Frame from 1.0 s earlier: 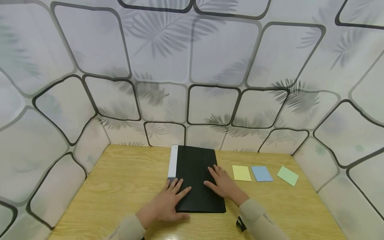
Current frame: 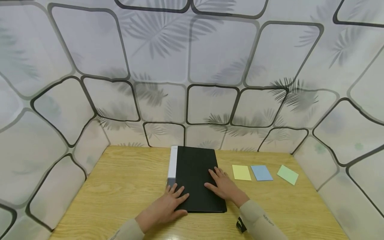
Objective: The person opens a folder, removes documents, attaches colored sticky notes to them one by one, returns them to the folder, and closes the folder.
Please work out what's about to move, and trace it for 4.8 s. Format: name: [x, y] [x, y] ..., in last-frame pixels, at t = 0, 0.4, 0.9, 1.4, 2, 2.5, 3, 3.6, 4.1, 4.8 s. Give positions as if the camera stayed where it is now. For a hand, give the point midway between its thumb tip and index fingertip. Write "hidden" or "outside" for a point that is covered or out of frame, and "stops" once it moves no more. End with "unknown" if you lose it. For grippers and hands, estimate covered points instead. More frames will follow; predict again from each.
black folder: [195, 179] [195, 176] [192, 172] [181, 168] [170, 167] [162, 176] [158, 177] stops
left hand: [189, 203] [187, 204] [182, 200] [172, 199] [164, 199] [154, 199] [147, 201] [133, 199] [119, 201] [101, 205]
right hand: [208, 177] [211, 171] [208, 154] [193, 145] [198, 152] [206, 173] stops

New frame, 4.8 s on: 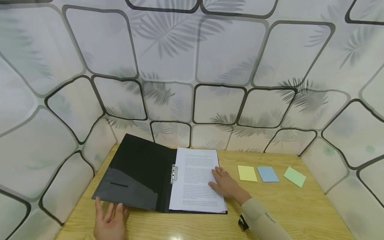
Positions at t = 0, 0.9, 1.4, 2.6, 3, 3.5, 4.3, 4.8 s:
left hand: [109, 201] [119, 194] [153, 180] [173, 174] [174, 174] [173, 170] [175, 162] [172, 161]

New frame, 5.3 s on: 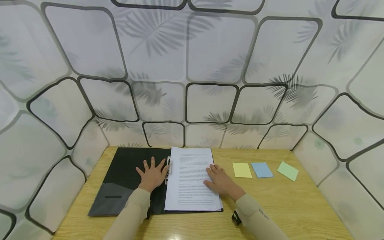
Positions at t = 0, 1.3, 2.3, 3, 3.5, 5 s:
black folder: [158, 179] [158, 179] [159, 180] [159, 180] [146, 179] [117, 177]
stack of printed documents: [193, 179] [195, 179] [206, 179] stops
left hand: [165, 162] [166, 163] [117, 169] [111, 166] [100, 158] [72, 145]
right hand: [205, 174] [168, 206] [180, 206] stops

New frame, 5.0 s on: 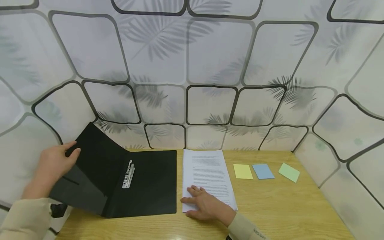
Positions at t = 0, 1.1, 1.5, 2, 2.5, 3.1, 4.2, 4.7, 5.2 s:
yellow sticky note pad: [243, 171] [243, 171] [242, 171] [240, 171] [238, 171] [237, 169] [237, 170] [210, 179] [200, 184]
left hand: [77, 146] [178, 185] [187, 193] [187, 192] unknown
right hand: [184, 206] [232, 169] [236, 171] [234, 170] [236, 170] [237, 170] [235, 170] [209, 179] [198, 186]

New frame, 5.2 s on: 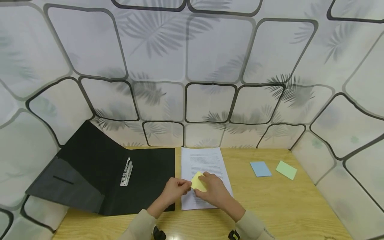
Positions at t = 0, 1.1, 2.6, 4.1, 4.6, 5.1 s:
yellow sticky note pad: [199, 182] [187, 186] [192, 193] [123, 221] [111, 227] [99, 234]
single yellow sticky note: hidden hidden [192, 177] [205, 164] stops
left hand: [192, 184] [184, 176] [187, 183] [118, 215] unknown
right hand: [197, 184] [192, 189] [199, 179] [212, 167] stops

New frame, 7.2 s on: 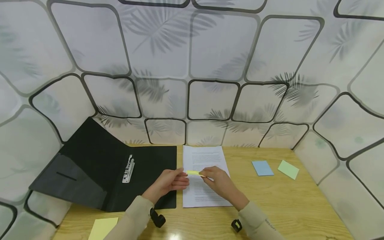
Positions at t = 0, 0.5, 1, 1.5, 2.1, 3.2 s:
single yellow sticky note: [193, 173] [195, 180] [198, 184] stops
left hand: [186, 173] [188, 175] [188, 176] [191, 183] stops
right hand: [201, 175] [203, 168] [200, 176] [202, 178] [199, 178] [207, 181]

